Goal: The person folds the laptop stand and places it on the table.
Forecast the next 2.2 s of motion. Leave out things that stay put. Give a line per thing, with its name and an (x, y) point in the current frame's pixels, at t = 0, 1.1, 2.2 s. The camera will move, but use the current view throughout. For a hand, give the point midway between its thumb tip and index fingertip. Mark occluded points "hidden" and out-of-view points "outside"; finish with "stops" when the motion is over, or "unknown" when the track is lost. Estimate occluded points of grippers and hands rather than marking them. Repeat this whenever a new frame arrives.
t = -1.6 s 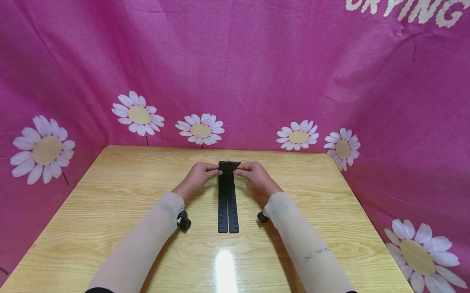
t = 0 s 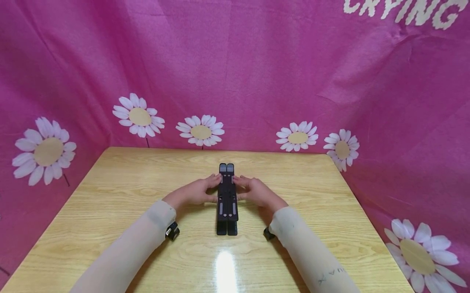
right hand: (236, 186) (236, 193) (237, 196)

